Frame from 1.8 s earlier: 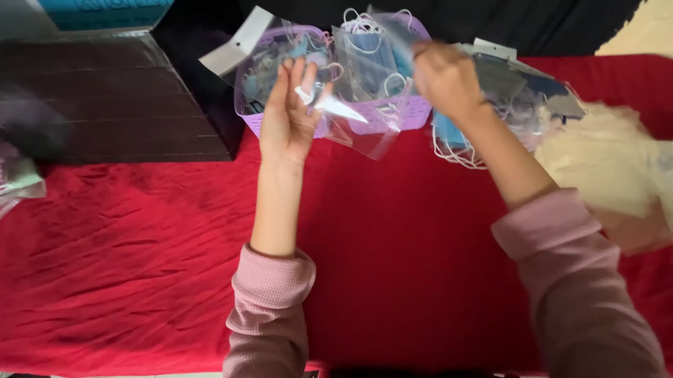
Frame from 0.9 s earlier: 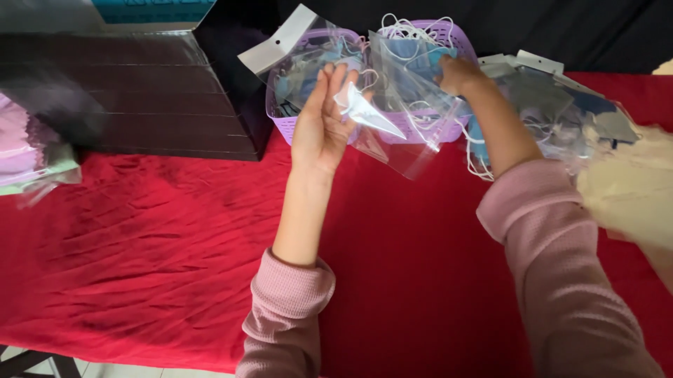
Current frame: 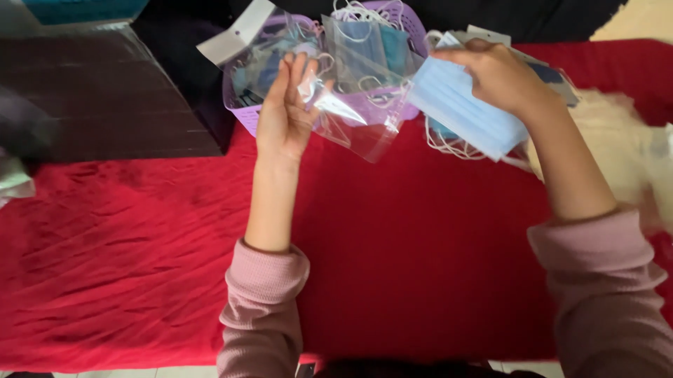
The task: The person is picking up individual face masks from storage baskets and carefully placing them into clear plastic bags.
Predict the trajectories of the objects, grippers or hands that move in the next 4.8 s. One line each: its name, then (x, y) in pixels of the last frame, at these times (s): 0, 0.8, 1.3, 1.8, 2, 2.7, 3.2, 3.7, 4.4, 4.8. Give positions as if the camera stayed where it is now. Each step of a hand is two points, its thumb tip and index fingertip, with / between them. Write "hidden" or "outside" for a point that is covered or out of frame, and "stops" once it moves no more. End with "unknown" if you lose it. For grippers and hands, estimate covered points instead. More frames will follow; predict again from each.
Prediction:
clear plastic bag with white header: (305, 84) (306, 87) (297, 81) (328, 107) (352, 116) (373, 123) (316, 93) (303, 79) (317, 74) (336, 78)
light blue face mask: (466, 107) (444, 153) (406, 177) (412, 149) (412, 155) (414, 176) (471, 110) (443, 141) (452, 144) (445, 144)
left hand: (286, 67)/(292, 57) (290, 64)/(295, 53) (278, 59)/(284, 46) (308, 64)/(316, 54) (338, 74)/(348, 61) (364, 90)/(368, 82) (292, 55)/(305, 47) (288, 56)/(301, 43) (305, 59)/(316, 52) (308, 60)/(333, 46)
right hand: (491, 75)/(433, 53) (450, 127)/(452, 129) (411, 171)/(401, 165) (433, 132)/(436, 139) (426, 142)/(434, 146) (433, 152)/(442, 153) (505, 96)/(503, 72) (465, 125)/(455, 103) (462, 119)/(455, 103) (456, 118)/(450, 104)

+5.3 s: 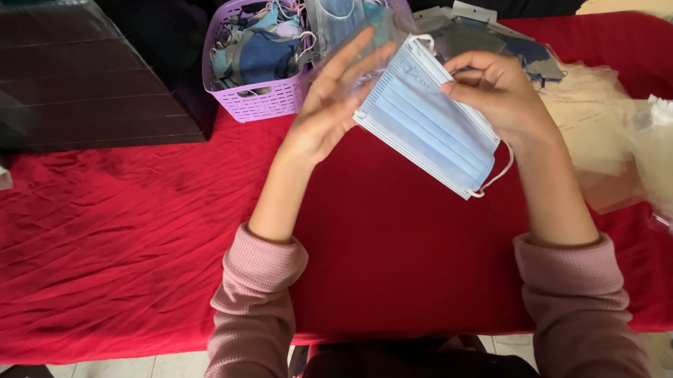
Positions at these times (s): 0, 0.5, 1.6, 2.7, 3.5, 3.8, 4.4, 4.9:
clear plastic bag with white header: (363, 73) (367, 74) (380, 76) (388, 87) (393, 91) (389, 97) (400, 96) (337, 56)
light blue face mask: (429, 119) (430, 113) (424, 128) (436, 142) (429, 134) (417, 118) (436, 130) (358, 57)
left hand: (364, 98)/(369, 32) (350, 67)/(360, 29) (375, 92)/(377, 48) (390, 100)/(401, 67) (398, 105)/(405, 61) (385, 92)/(395, 54) (388, 86)/(403, 90) (286, 54)/(302, 47)
right hand: (442, 90)/(437, 74) (444, 78)/(444, 67) (424, 85)/(435, 59) (441, 84)/(468, 70) (438, 75)/(465, 66) (436, 103)/(452, 66) (444, 78)/(475, 58) (461, 64)/(455, 80)

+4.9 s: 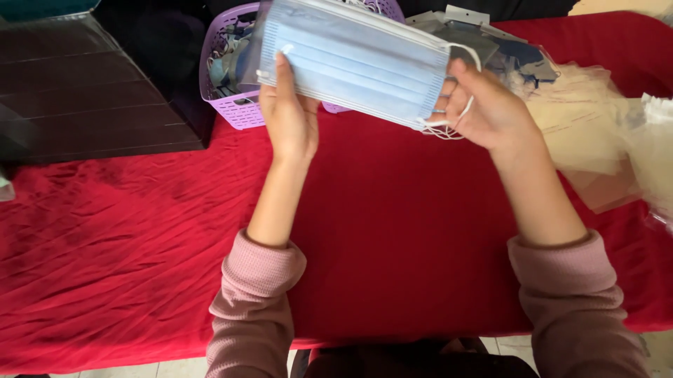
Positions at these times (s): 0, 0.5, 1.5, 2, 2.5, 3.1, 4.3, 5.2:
clear plastic bag with white header: (331, 61) (365, 71) (345, 59) (334, 61) (327, 59) (311, 60) (318, 63) (323, 59)
light blue face mask: (352, 61) (392, 67) (381, 64) (353, 64) (344, 62) (332, 60) (344, 63) (344, 62)
left hand: (282, 60)/(297, 52) (362, 85)/(377, 70) (360, 81)/(333, 58) (378, 93)/(364, 67) (368, 87)/(362, 61) (377, 91)/(379, 89) (386, 98)/(390, 90) (383, 94)/(387, 89)
right hand: (454, 66)/(449, 81) (439, 71)/(445, 46) (427, 77)/(439, 46) (423, 89)/(416, 74) (443, 82)/(437, 65) (439, 70)/(443, 49) (460, 57)/(425, 53) (435, 84)/(414, 62)

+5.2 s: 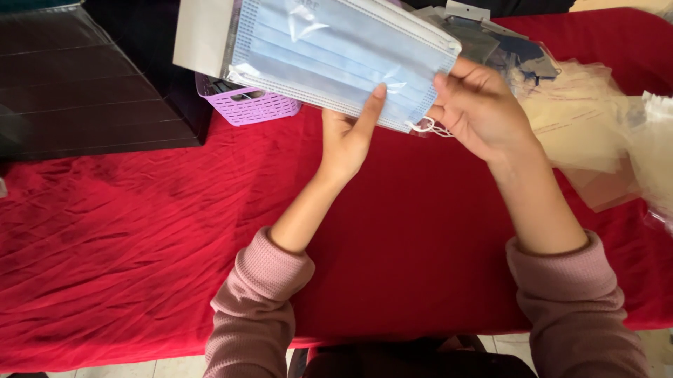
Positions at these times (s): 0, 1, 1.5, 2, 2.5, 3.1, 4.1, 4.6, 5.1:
clear plastic bag with white header: (321, 55) (301, 60) (301, 56) (312, 58) (326, 57) (329, 59) (491, 21) (453, 45) (453, 45)
light blue face mask: (342, 58) (321, 59) (321, 56) (333, 57) (348, 60) (352, 60) (492, 21) (453, 48) (453, 48)
clear plastic bag with white header: hidden hidden hidden hidden hidden hidden hidden (669, 157) outside
left hand: (380, 90)/(385, 85) (366, 83)/(370, 76) (368, 83)/(377, 85) (377, 86)/(381, 112) (385, 92)/(370, 127) (388, 93)/(369, 130) (353, 72)/(336, 44) (282, 51)/(267, 22) (267, 44)/(243, 11)
right hand: (433, 80)/(413, 58) (413, 108)/(415, 98) (414, 93)/(413, 77) (415, 89)/(419, 75) (451, 59)/(444, 48) (454, 57)/(449, 69) (516, 19)/(535, 34) (576, 89)/(593, 68) outside

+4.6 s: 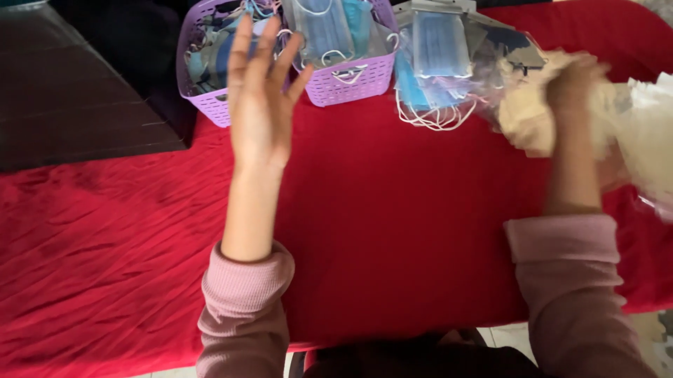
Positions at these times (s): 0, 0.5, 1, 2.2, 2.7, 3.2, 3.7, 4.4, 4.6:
clear plastic bag with white header: (650, 142) outside (649, 46) (308, 74) (363, 43) (378, 73) (367, 82) (279, 72) (271, 47)
left hand: (264, 45)/(247, 16) (247, 38)/(221, 5) (331, 64)/(337, 32) (318, 64)/(324, 37) (253, 51)/(249, 32) (320, 84)/(348, 143) (332, 67)/(337, 54) (253, 39)/(257, 42) (219, 33)/(229, 38)
right hand: (560, 77)/(575, 57) (657, 143)/outside (641, 18)/(649, 31) (416, 87)/(413, 77) (460, 43)/(460, 38) (442, 66)/(443, 47) (409, 89)/(411, 55) (356, 45)/(355, 44) (340, 56)/(364, 40)

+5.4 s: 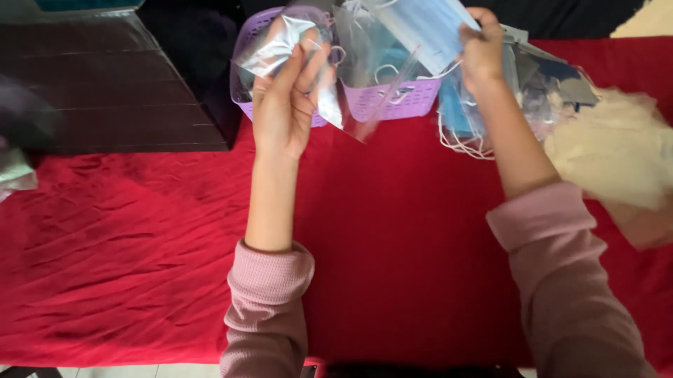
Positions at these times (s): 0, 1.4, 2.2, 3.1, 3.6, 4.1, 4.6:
clear plastic bag with white header: (321, 71) (351, 79) (331, 78) (325, 71) (323, 73) (330, 77) (349, 79)
light blue face mask: (426, 29) (504, 104) (467, 124) (455, 86) (439, 76) (421, 92) (420, 95)
left hand: (299, 54)/(289, 28) (355, 84)/(305, 41) (360, 77)/(288, 25) (338, 67)/(304, 45) (337, 67)/(302, 44) (372, 83)/(320, 35) (383, 89)/(357, 117)
right hand: (461, 25)/(464, 13) (547, 93)/(551, 77) (508, 106)/(503, 92) (518, 73)/(521, 65) (497, 84)/(500, 75) (474, 91)/(484, 74) (469, 104)/(475, 88)

